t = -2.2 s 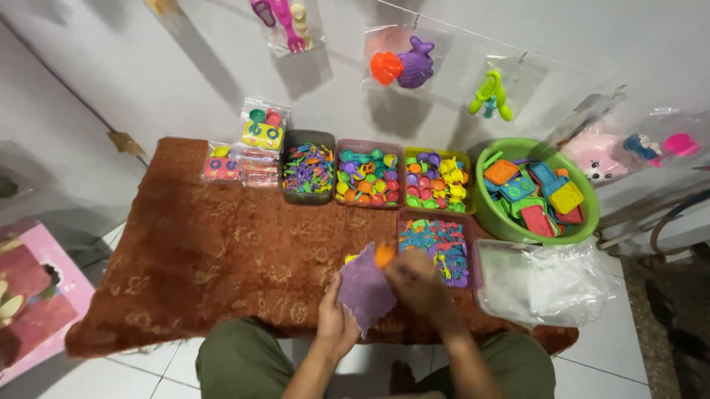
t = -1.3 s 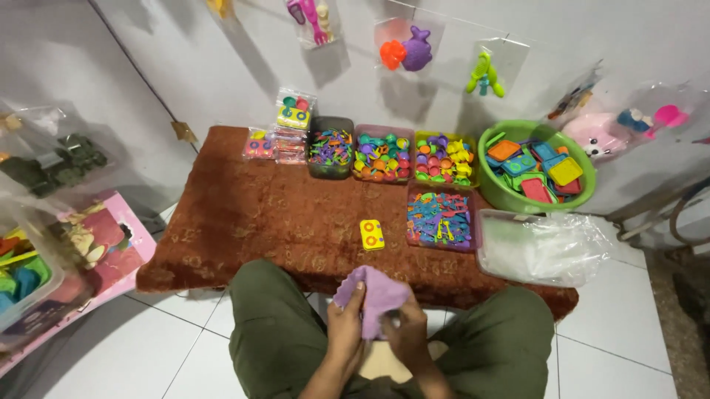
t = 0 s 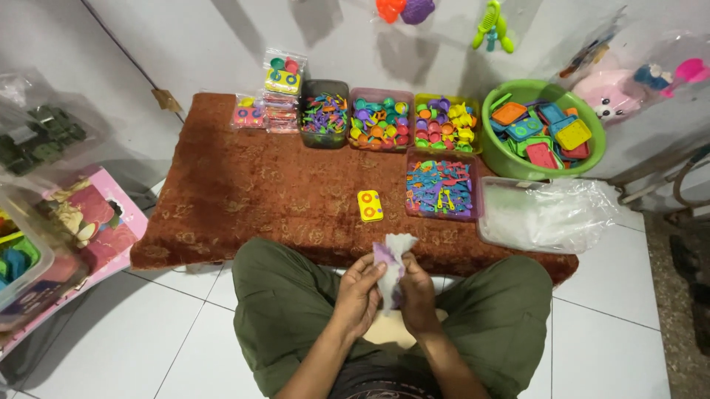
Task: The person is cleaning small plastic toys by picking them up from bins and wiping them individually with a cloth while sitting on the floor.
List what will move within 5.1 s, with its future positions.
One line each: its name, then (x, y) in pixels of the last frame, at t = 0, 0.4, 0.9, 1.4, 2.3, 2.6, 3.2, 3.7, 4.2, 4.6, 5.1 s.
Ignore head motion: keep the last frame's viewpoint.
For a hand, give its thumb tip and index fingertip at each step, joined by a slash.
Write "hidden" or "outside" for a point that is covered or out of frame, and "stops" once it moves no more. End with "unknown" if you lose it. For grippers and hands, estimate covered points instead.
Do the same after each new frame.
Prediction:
left hand: (380, 268)/(383, 255) (374, 264)/(383, 257) (386, 272)/(390, 261) (375, 271)/(381, 272) (370, 276)/(379, 265) (384, 278)/(388, 267) (392, 283)/(384, 270) (387, 283)/(381, 265) (383, 282)/(385, 275) (367, 265)/(374, 264) (369, 269)/(371, 260)
right hand: (400, 276)/(391, 264) (393, 275)/(386, 275) (405, 270)/(395, 264) (391, 290)/(400, 291) (382, 292)/(380, 281) (388, 272)/(391, 287) (399, 263)/(392, 282) (395, 273)/(383, 269) (391, 272)/(381, 270) (378, 289)/(380, 293) (378, 292)/(371, 285)

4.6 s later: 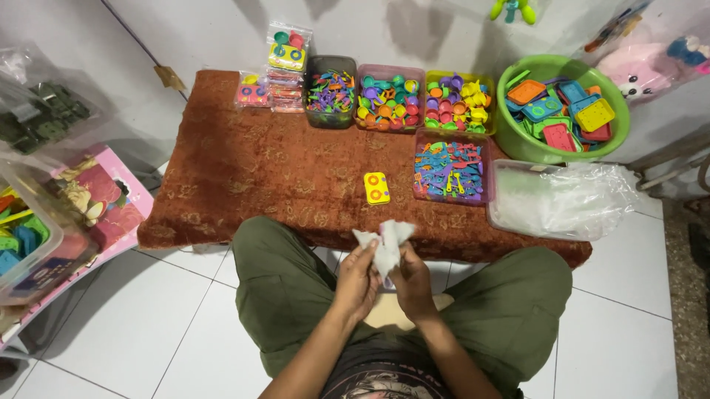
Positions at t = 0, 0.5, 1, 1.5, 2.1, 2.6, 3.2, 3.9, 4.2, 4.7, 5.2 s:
small orange toy pan: hidden hidden hidden hidden hidden (379, 262) hidden hidden hidden hidden (382, 242)
left hand: (374, 244)/(381, 243) (375, 248)/(377, 239) (392, 256)/(390, 245) (381, 251)/(384, 241) (380, 254)/(386, 256) (373, 250)/(381, 253) (389, 258)/(385, 249) (395, 256)/(387, 243) (384, 255)/(387, 247) stops
right hand: (383, 268)/(386, 272) (384, 271)/(377, 263) (397, 250)/(399, 275) (386, 263)/(391, 268) (393, 268)/(390, 270) (380, 268)/(380, 277) (405, 253)/(390, 263) (402, 257)/(389, 267) (389, 265)/(388, 259) (388, 261)/(392, 277) (405, 246)/(398, 255)

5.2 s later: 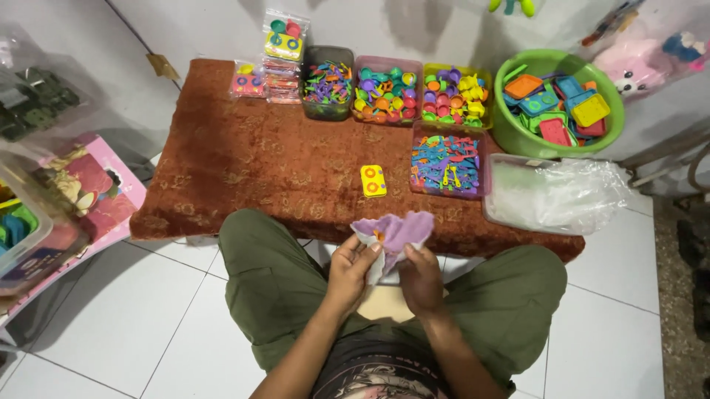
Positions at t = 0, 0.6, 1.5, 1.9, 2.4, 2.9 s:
purple and white cloth: (392, 238) (374, 246) (387, 265) (382, 264) (384, 254) (390, 252)
small orange toy pan: (379, 235) (375, 246) (392, 257) (387, 252) (379, 257) (394, 247)
left hand: (379, 250)/(377, 230) (374, 246)/(371, 238) (379, 256)/(384, 243) (374, 246)/(378, 237) (367, 242)/(370, 234) (379, 246)/(378, 235)
right hand: (403, 240)/(395, 249) (391, 255)/(409, 235) (394, 250)/(392, 247) (386, 259)/(385, 243) (385, 260)/(381, 258) (413, 239)/(408, 236)

